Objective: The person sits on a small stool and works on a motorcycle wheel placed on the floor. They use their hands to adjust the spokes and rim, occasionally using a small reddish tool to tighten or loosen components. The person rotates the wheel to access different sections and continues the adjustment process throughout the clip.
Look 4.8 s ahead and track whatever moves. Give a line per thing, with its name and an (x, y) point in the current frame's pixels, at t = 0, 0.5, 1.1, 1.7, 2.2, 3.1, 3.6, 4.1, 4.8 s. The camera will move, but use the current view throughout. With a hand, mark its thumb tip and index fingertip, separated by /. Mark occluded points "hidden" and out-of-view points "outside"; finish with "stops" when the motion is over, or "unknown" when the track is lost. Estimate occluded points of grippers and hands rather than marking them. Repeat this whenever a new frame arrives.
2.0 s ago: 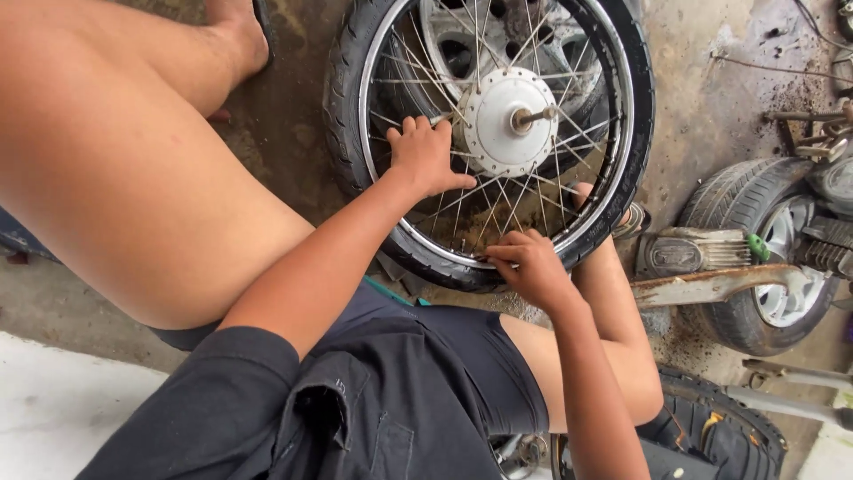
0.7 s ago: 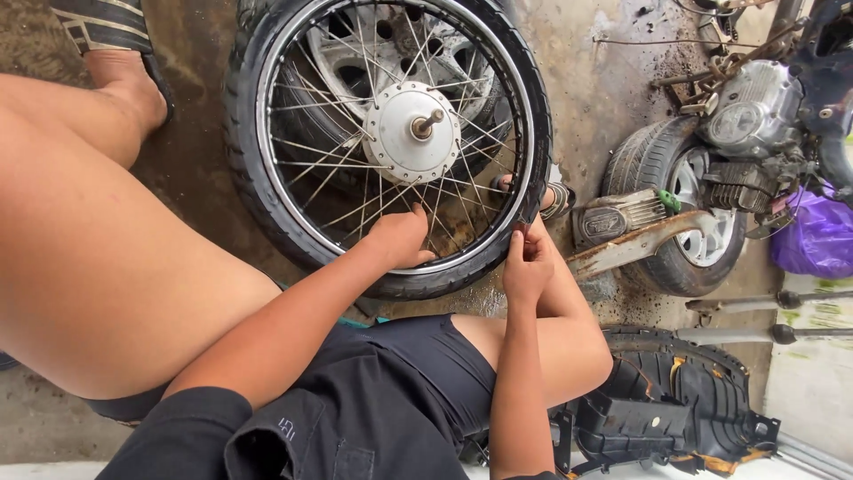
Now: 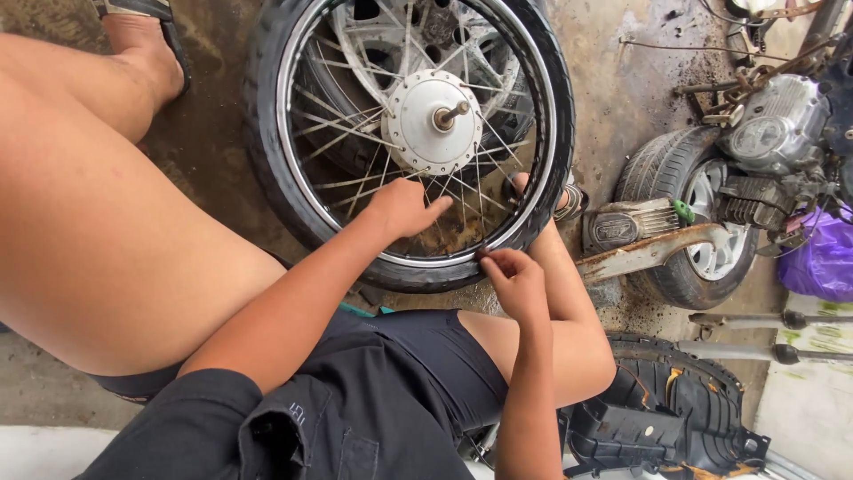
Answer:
spoked motorcycle wheel with black tire: (413, 123) (420, 123) (428, 125) stops
small folded piece of reddish sandpaper: (484, 255) (446, 253) (385, 243) (314, 167) (310, 155) (287, 100) (304, 133) (306, 135) (299, 120)
left hand: (448, 199)/(413, 209) (433, 193)/(377, 130) (401, 187)/(382, 106) (288, 22)/outside (279, 32)/(259, 14) (262, 65)/(243, 45) stops
right hand: (478, 262)/(483, 257) (450, 257)/(448, 252) (382, 248)/(382, 243) (311, 166)/(310, 167) (301, 129)/(304, 126) (289, 69)/(298, 62) (298, 105)/(294, 96) (300, 107)/(296, 100) (300, 88)/(296, 83)

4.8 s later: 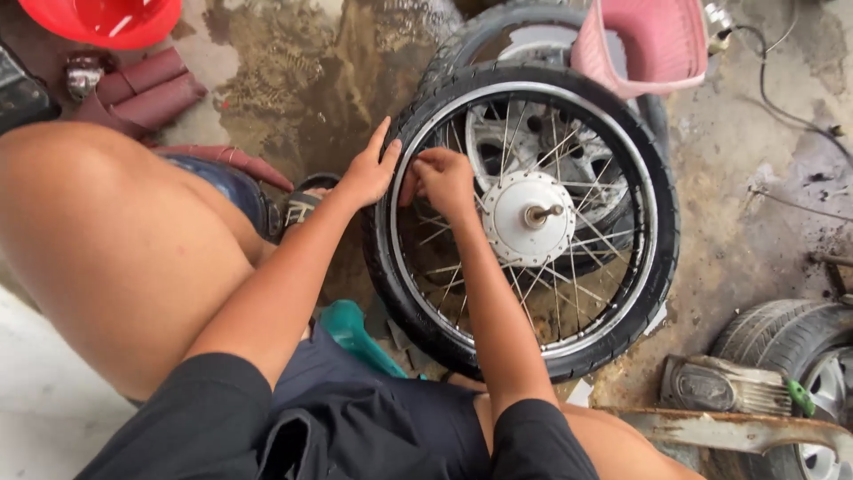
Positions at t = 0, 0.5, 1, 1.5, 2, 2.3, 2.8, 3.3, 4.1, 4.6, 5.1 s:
small folded piece of reddish sandpaper: (408, 187) (429, 187) (405, 197) (404, 220) (405, 210) (403, 207) (401, 223) (400, 211) (403, 203) (404, 252) (410, 261)
right hand: (418, 162)/(416, 158) (435, 162)/(436, 160) (411, 175)/(410, 170) (404, 196)/(403, 192) (404, 185)/(403, 182) (410, 183)/(404, 182) (403, 200)/(401, 194) (406, 188)/(404, 182) (408, 177)/(407, 179) (401, 226)/(398, 228) (401, 237)/(395, 237)

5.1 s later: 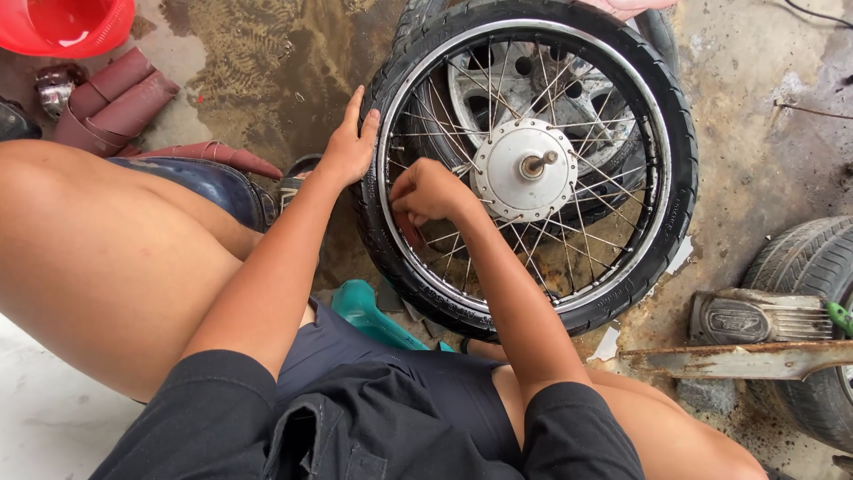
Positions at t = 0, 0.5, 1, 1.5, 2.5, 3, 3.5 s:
small folded piece of reddish sandpaper: (408, 229) (392, 194) (403, 224) (396, 204) (397, 196) (405, 228) (427, 194)
right hand: (395, 206)/(389, 206) (391, 165)/(385, 162) (394, 199)/(389, 200) (392, 175)/(385, 173) (394, 171)/(392, 162) (412, 202)/(400, 218) (419, 162)/(415, 164)

